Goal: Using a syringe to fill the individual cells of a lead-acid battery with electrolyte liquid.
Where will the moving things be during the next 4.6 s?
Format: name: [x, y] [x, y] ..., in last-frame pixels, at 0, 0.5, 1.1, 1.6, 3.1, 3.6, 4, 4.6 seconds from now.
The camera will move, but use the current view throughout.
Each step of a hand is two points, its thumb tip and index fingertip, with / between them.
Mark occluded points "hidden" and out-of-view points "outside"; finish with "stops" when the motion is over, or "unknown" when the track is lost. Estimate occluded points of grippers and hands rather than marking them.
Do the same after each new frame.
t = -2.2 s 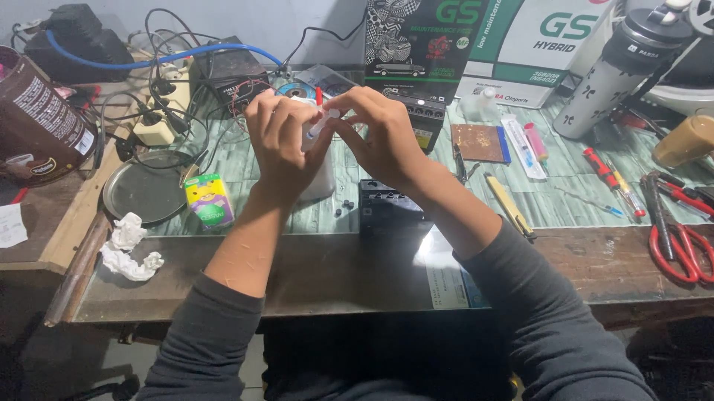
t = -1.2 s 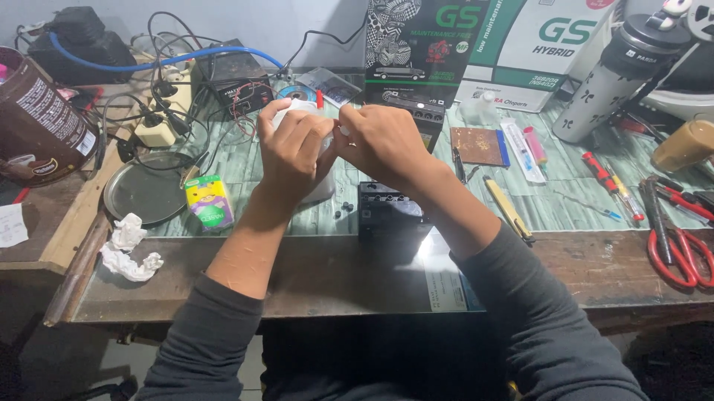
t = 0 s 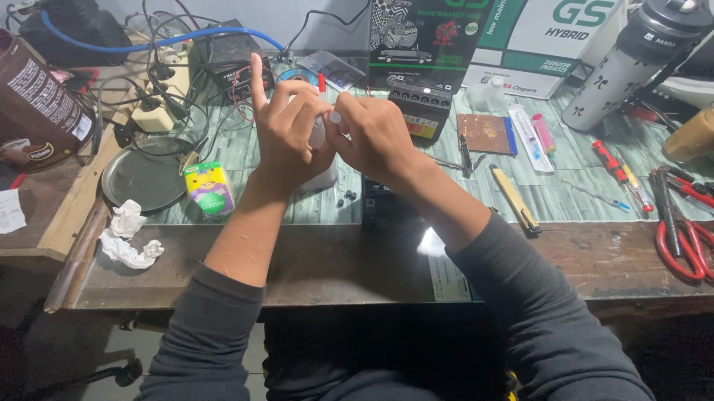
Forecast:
clear plastic syringe with blue tip: [328, 123] [328, 122] [333, 123] [330, 115] [494, 71] [384, 130] [369, 134] [348, 142]
left hand: [336, 115]/[329, 117] [331, 114]/[330, 118] [330, 115]/[328, 121] [339, 110]/[331, 108] [283, 118]/[283, 116] [290, 114]/[285, 116] [281, 119]/[278, 121] [290, 120]/[286, 121]
right hand: [332, 117]/[350, 125] [332, 110]/[354, 129] [334, 106]/[357, 132] [338, 110]/[350, 116] [507, 54]/[512, 80] [388, 95]/[406, 113] [368, 98]/[386, 115] [351, 116]/[346, 126]

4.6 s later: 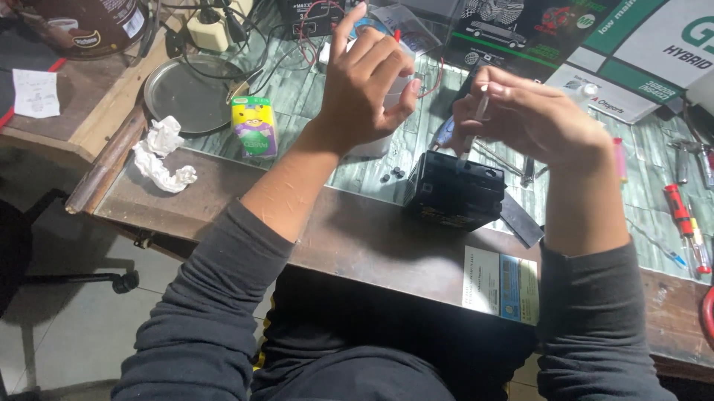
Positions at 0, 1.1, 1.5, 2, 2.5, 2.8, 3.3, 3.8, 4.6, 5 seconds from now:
clear plastic syringe with blue tip: [476, 120] [474, 118] [475, 120] [524, 86] [465, 74] [427, 83] [423, 81] [427, 85] [427, 87] [419, 87]
left hand: [414, 78]/[405, 77] [412, 77]/[405, 78] [411, 76]/[404, 78] [393, 85]/[399, 76] [401, 90]/[390, 55] [429, 92]/[410, 60] [438, 84]/[427, 70] [439, 86]/[433, 76] stops
right hand: [493, 91]/[481, 102] [478, 86]/[471, 85] [477, 96]/[472, 85] [561, 53]/[542, 48] [458, 78]/[451, 58] [438, 81]/[422, 60] [429, 82]/[437, 71] [427, 82]/[448, 89] [436, 77]/[446, 81] [432, 80]/[442, 80]

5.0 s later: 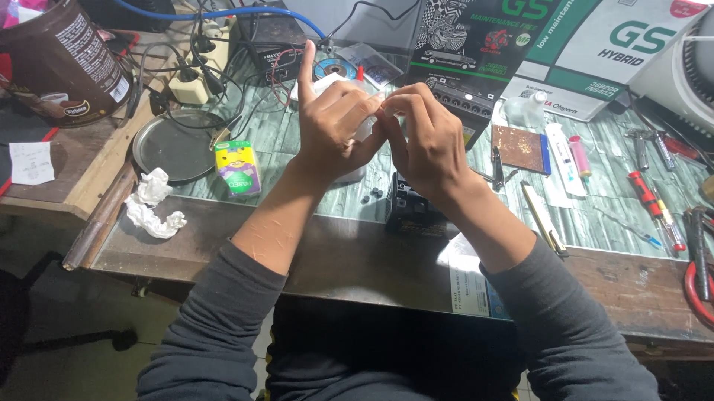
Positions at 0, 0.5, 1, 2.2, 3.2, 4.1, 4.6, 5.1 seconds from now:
clear plastic syringe with blue tip: [373, 117] [371, 112] [369, 115] [459, 120] [456, 145] [462, 154] [460, 156] [471, 157]
left hand: [390, 111]/[383, 110] [385, 108]/[383, 106] [384, 111]/[380, 107] [349, 113]/[342, 93] [429, 191]/[428, 170] [428, 184]/[429, 145] stops
right hand: [383, 110]/[391, 109] [386, 108]/[394, 107] [382, 107]/[394, 105] [460, 82]/[459, 108] [502, 130]/[462, 118] [445, 162]/[474, 117] [448, 160]/[475, 122] [461, 160]/[487, 127]

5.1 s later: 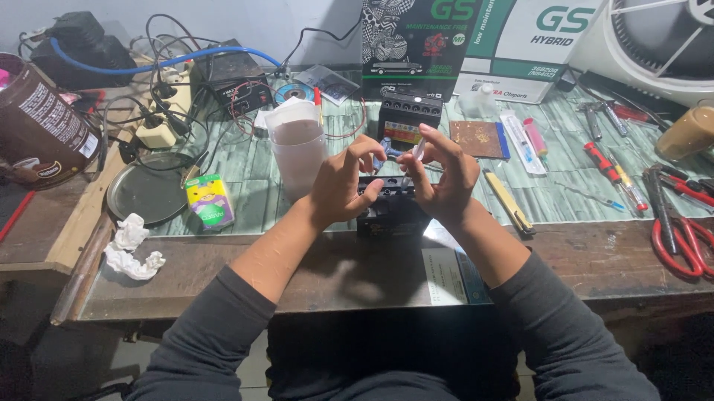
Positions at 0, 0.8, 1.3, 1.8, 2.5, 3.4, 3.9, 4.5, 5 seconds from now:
clear plastic syringe with blue tip: [416, 155] [423, 157] [423, 156] [420, 157] [437, 154] [416, 160] [411, 164] [451, 121] [309, 94]
left hand: [384, 185]/[380, 153] [384, 183]/[383, 158] [383, 184]/[384, 161] [383, 184]/[384, 161] [376, 179]/[382, 160] [375, 180]/[383, 160] [375, 178]/[383, 159] [360, 169]/[357, 155] [310, 122]/[292, 98]
right hand: [408, 159]/[423, 126] [417, 160]/[435, 128] [416, 158]/[434, 127] [419, 159]/[432, 130] [443, 153]/[456, 125] [419, 157]/[429, 133] [415, 158]/[420, 141] [462, 112]/[480, 104] [299, 92]/[317, 80]

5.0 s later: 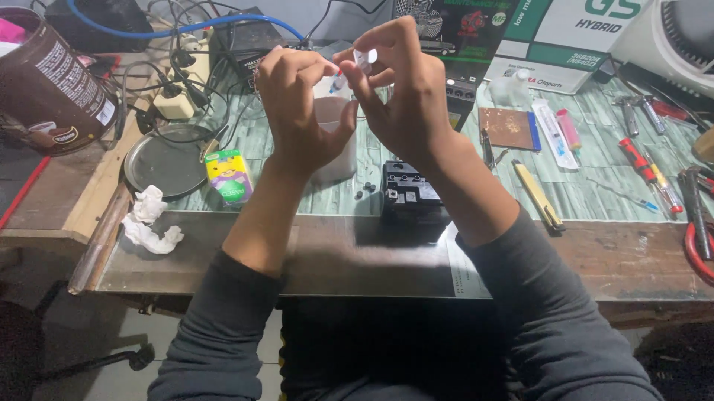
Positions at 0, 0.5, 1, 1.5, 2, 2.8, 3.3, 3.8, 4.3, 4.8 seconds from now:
clear plastic syringe with blue tip: [354, 67] [345, 83] [348, 90] [342, 89] [342, 85] [346, 80] [353, 81] [353, 80] [347, 86] [501, 39]
left hand: [348, 99]/[329, 71] [349, 84]/[335, 93] [358, 88]/[343, 95] [349, 89]/[339, 92] [351, 88]/[340, 94] [360, 90]/[344, 100] [361, 90]/[345, 96] [360, 88]/[346, 96] [356, 91]/[344, 97] [343, 93]/[334, 76]
right hand: [344, 64]/[364, 51] [343, 79]/[351, 71] [350, 78]/[354, 73] [343, 87]/[349, 76] [345, 74]/[356, 76] [354, 69]/[362, 72] [355, 68]/[366, 69] [357, 65]/[369, 66] [348, 76]/[365, 69] [522, 17]/[514, 3]

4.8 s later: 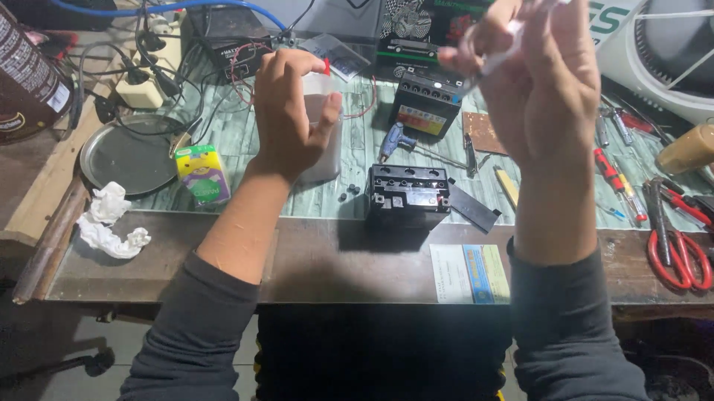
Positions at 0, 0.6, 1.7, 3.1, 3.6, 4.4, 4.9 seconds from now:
clear plastic syringe with blue tip: [504, 50] [482, 133] [448, 140] [453, 140] [452, 140] [459, 136] [475, 144]
left hand: [332, 94]/[322, 74] [332, 96]/[323, 88] [328, 97]/[325, 92] [329, 98]/[326, 93] [316, 106]/[326, 96] stops
right hand: [528, 29]/[519, 13] [524, 104]/[477, 147] [476, 104]/[435, 156] [469, 116]/[449, 161] [466, 117]/[449, 162] [473, 114]/[454, 157] [505, 121]/[468, 165]

